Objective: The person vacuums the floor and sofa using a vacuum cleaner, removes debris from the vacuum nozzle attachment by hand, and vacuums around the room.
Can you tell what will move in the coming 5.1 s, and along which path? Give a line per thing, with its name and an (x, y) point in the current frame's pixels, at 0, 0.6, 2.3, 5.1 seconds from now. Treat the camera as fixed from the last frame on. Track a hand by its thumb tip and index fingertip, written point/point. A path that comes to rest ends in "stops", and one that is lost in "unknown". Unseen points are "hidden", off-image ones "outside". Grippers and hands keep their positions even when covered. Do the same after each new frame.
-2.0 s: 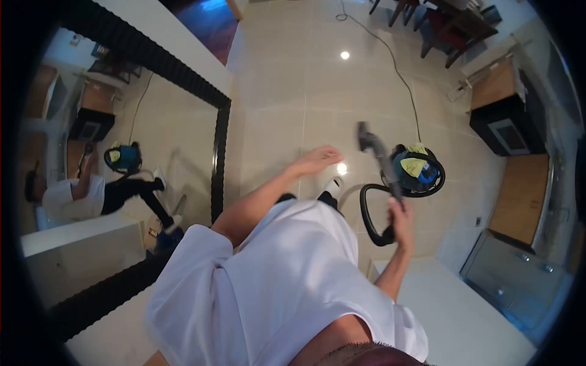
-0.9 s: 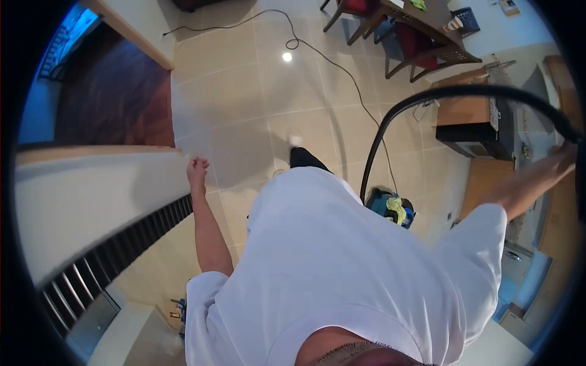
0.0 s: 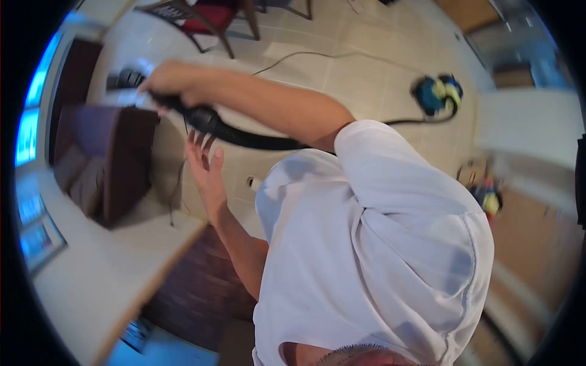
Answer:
black vacuum hose wand with brush nozzle: (160, 93) (132, 166) hidden hidden
left hand: (220, 146)/(197, 131) (148, 161)/(151, 160) unknown
right hand: (139, 90)/(145, 95) (121, 169)/(142, 154) unknown

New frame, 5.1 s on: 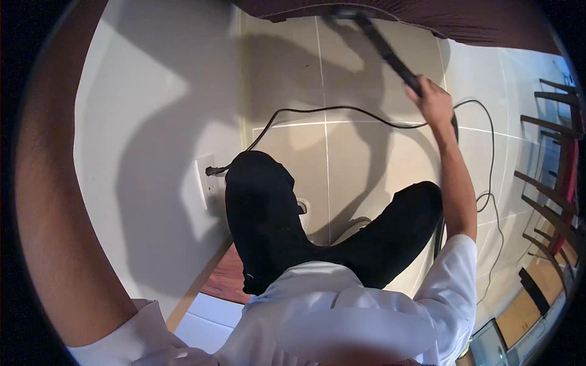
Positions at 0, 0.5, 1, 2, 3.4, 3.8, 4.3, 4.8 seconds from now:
black vacuum hose wand with brush nozzle: hidden (483, 91) (411, 52) hidden hidden (532, 66) hidden hidden

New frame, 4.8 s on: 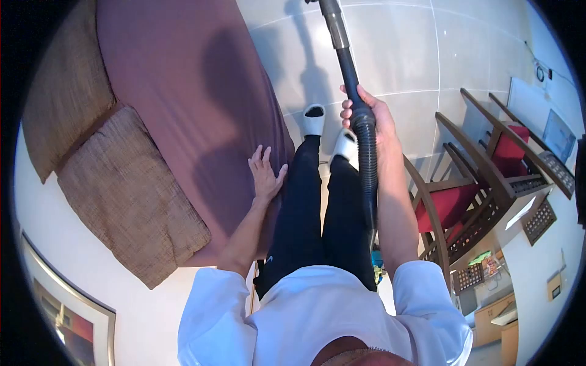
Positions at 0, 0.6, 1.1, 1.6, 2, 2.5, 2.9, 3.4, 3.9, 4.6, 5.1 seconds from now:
black vacuum hose wand with brush nozzle: (345, 59) outside outside outside outside outside outside hidden hidden hidden hidden
left hand: (285, 163)/(268, 145) outside outside outside outside outside outside outside outside outside outside
right hand: (360, 84)/(341, 86) outside outside outside outside outside outside unknown

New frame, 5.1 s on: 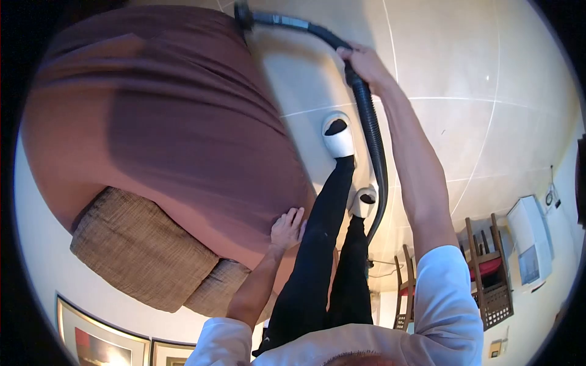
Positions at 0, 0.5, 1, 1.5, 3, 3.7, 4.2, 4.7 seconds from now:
black vacuum hose wand with brush nozzle: (316, 30) (340, 60) (348, 61) (337, 40) (343, 77) (364, 127) (320, 61) (365, 73)
left hand: (304, 219)/(301, 206) (285, 200)/(284, 187) (196, 73)/(184, 49) (210, 85)/(202, 63) (224, 99)/(218, 75) (250, 153)/(234, 134) (275, 165)/(260, 148) (273, 161)/(260, 144)
right hand: (337, 44)/(336, 44) (367, 77)/(372, 61) (370, 74)/(373, 58) (369, 48)/(367, 40) (385, 79)/(384, 66) (389, 135)/(387, 114) (343, 83)/(343, 64) (360, 75)/(360, 55)

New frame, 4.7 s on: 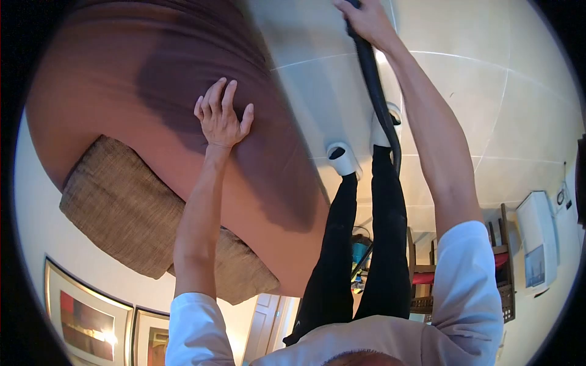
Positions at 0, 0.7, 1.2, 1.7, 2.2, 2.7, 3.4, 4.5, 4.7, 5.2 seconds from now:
black vacuum hose wand with brush nozzle: (352, 9) (315, 21) (327, 41) (358, 26) (334, 72) (321, 71) (329, 82) (344, 171) (357, 195) (355, 222)
left hand: (249, 100)/(233, 78) (251, 100)/(235, 78) (250, 99)/(235, 78) (249, 99)/(234, 78) (248, 98)/(233, 78) (242, 97)/(231, 77) (281, 163)/(275, 147) (286, 168)/(281, 159) (298, 196)/(291, 191) (306, 223)/(297, 221)
right hand: (344, 9)/outside (343, 36)/(347, 17) (355, 60)/(356, 41) (387, 54)/(383, 55) (356, 83)/(364, 70) (343, 93)/(347, 84) (349, 101)/(355, 84) (357, 183)/(361, 171) (369, 199)/(375, 188) (367, 224)/(372, 213)

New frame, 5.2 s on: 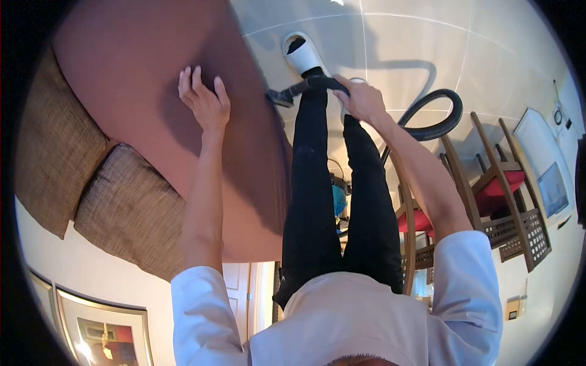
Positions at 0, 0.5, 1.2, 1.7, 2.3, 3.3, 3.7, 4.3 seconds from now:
black vacuum hose wand with brush nozzle: (313, 83) (294, 49) (285, 49) (302, 90) (303, 170) (294, 343) (253, 317) (249, 339)
left hand: (219, 73)/(198, 61) (225, 75)/(205, 64) (225, 73)/(204, 63) (222, 74)/(203, 67) (241, 163)/(228, 157) (347, 280)/(349, 274) (340, 255)/(345, 250) (255, 344)/(242, 341)
right hand: (334, 81)/(339, 67) (315, 71)/(322, 57) (301, 77)/(307, 57) (318, 114)/(322, 96) (323, 193)/(325, 174) (309, 352)/(311, 349) (258, 326)/(266, 322) (249, 333)/(253, 328)

